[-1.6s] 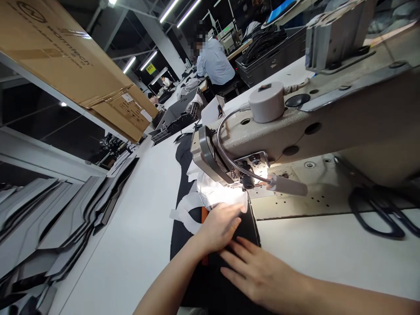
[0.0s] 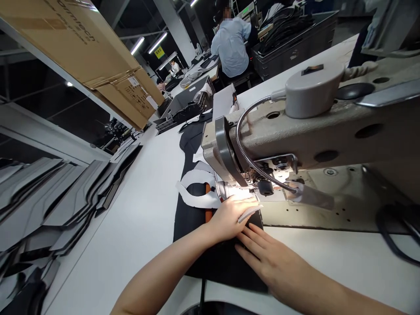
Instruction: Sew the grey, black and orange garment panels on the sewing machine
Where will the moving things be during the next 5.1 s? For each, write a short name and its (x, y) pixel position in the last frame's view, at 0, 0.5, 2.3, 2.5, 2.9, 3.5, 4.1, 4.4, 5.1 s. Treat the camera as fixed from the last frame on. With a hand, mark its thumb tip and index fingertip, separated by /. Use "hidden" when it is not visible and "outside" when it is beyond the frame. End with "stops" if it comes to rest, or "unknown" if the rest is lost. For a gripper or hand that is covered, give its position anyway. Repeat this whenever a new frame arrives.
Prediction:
black, grey and orange garment panel: (207, 197) (208, 185) (208, 166) (205, 166) (210, 164) (199, 175) (204, 174) (202, 172) (205, 168)
left hand: (252, 214)/(263, 210) (245, 209)/(253, 209) (247, 195)/(246, 194) (238, 185)/(238, 188) (243, 183)/(241, 184) (228, 212)/(238, 197) (238, 217)/(236, 192) (234, 208)/(232, 191) (237, 204)/(240, 203)
right hand: (250, 266)/(236, 248) (250, 252)/(228, 240) (240, 224)/(222, 214) (233, 238)/(218, 238) (231, 245)/(223, 249) unknown

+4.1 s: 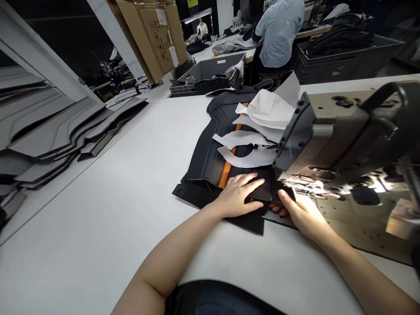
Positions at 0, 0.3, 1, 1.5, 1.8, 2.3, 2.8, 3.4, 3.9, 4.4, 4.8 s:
black, grey and orange garment panel: (234, 153) (235, 149) (241, 147) (243, 149) (242, 149) (243, 145) (242, 146) (243, 140) (243, 139) (245, 140) (232, 138)
left hand: (263, 206)/(267, 182) (257, 197)/(260, 180) (267, 194)/(265, 194) (273, 203)/(267, 206) (275, 199)/(277, 203) (274, 192)/(278, 195) (274, 195)/(276, 200) (272, 183)/(270, 191) (273, 183)/(272, 190) (257, 165)/(261, 164) (236, 165)/(233, 157)
right hand: (276, 190)/(273, 209) (274, 197)/(274, 208) (234, 257)/(235, 216) (233, 244)/(237, 216) (237, 240)/(239, 215) (240, 235)/(240, 209) (240, 235)/(239, 211) (246, 227)/(243, 202) (245, 227)/(243, 202) (253, 233)/(240, 228) (259, 237)/(245, 232)

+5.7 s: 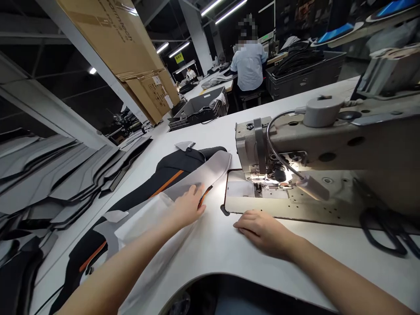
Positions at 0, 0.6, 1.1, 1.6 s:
black, grey and orange garment panel: (151, 214) (146, 206) (161, 217) (165, 225)
left hand: (201, 204)/(203, 185) (210, 179)/(210, 167) (229, 210)/(223, 208) (248, 188)/(253, 185)
right hand: (242, 227)/(234, 230) (241, 224)/(231, 224) (247, 214)/(234, 204) (255, 215)/(246, 208)

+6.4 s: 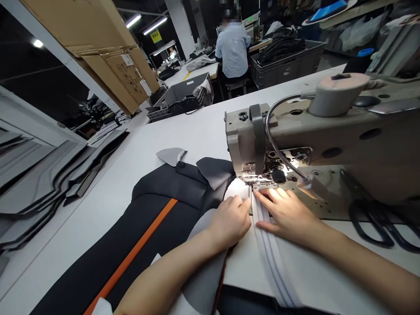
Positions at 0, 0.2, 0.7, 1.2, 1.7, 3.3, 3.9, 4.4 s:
black, grey and orange garment panel: (151, 245) (152, 242) (154, 247) (152, 248) (157, 248) (182, 260) (185, 251) (185, 246)
white fabric strip with blue lines: (270, 249) (267, 248) (271, 254) (273, 251) (274, 251) (278, 257) (277, 255) (279, 251)
left hand: (244, 211)/(247, 208) (243, 208)/(248, 206) (252, 219)/(252, 207) (257, 219)/(251, 209) (261, 256)/(254, 226) (249, 270)/(255, 218) (248, 235)/(258, 206) (242, 224)/(256, 212)
right hand: (258, 217)/(255, 193) (253, 218)/(253, 191) (267, 204)/(258, 199) (260, 201)/(251, 190) (261, 205)/(247, 196) (260, 211)/(252, 203) (260, 203)/(255, 196) (260, 204)/(253, 197)

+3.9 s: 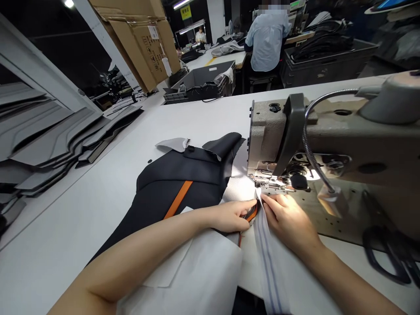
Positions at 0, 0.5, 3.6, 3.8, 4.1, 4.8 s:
black, grey and orange garment panel: (180, 232) (182, 228) (180, 195) (184, 194) (178, 202) (171, 209)
white fabric strip with blue lines: (270, 258) (273, 254) (280, 228) stops
left hand: (246, 233)/(262, 207) (242, 221)/(260, 212) (198, 138)/(197, 132) (176, 194)/(191, 163) (177, 196)/(185, 192) (233, 228)/(244, 208)
right hand: (264, 204)/(260, 197) (264, 206)/(258, 197) (236, 214)/(241, 228) (235, 214)/(240, 229) (232, 215)/(240, 231) (250, 254)/(251, 265)

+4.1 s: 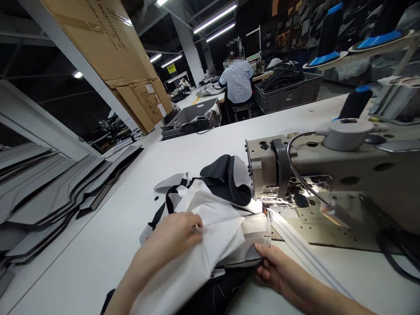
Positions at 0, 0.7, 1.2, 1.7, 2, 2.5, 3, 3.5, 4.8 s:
black, grey and orange garment panel: (200, 238) (193, 247) (204, 259) (204, 247) (206, 248) (204, 249) (208, 241) (213, 237) (215, 239)
white fabric strip with blue lines: (303, 251) (303, 251) (339, 289) (319, 282) (308, 279) (310, 281) (300, 275) (303, 274) (306, 276)
left hand: (199, 231)/(204, 226) (259, 257)/(263, 232) (274, 265)/(276, 231) (265, 266)/(270, 228) (265, 268)/(270, 229) (273, 269)/(272, 224) (274, 265)/(268, 221) (274, 251)/(277, 218) (273, 227)/(277, 232)
right hand: (255, 242)/(267, 259) (284, 283)/(289, 298) (297, 255)/(287, 248) unknown

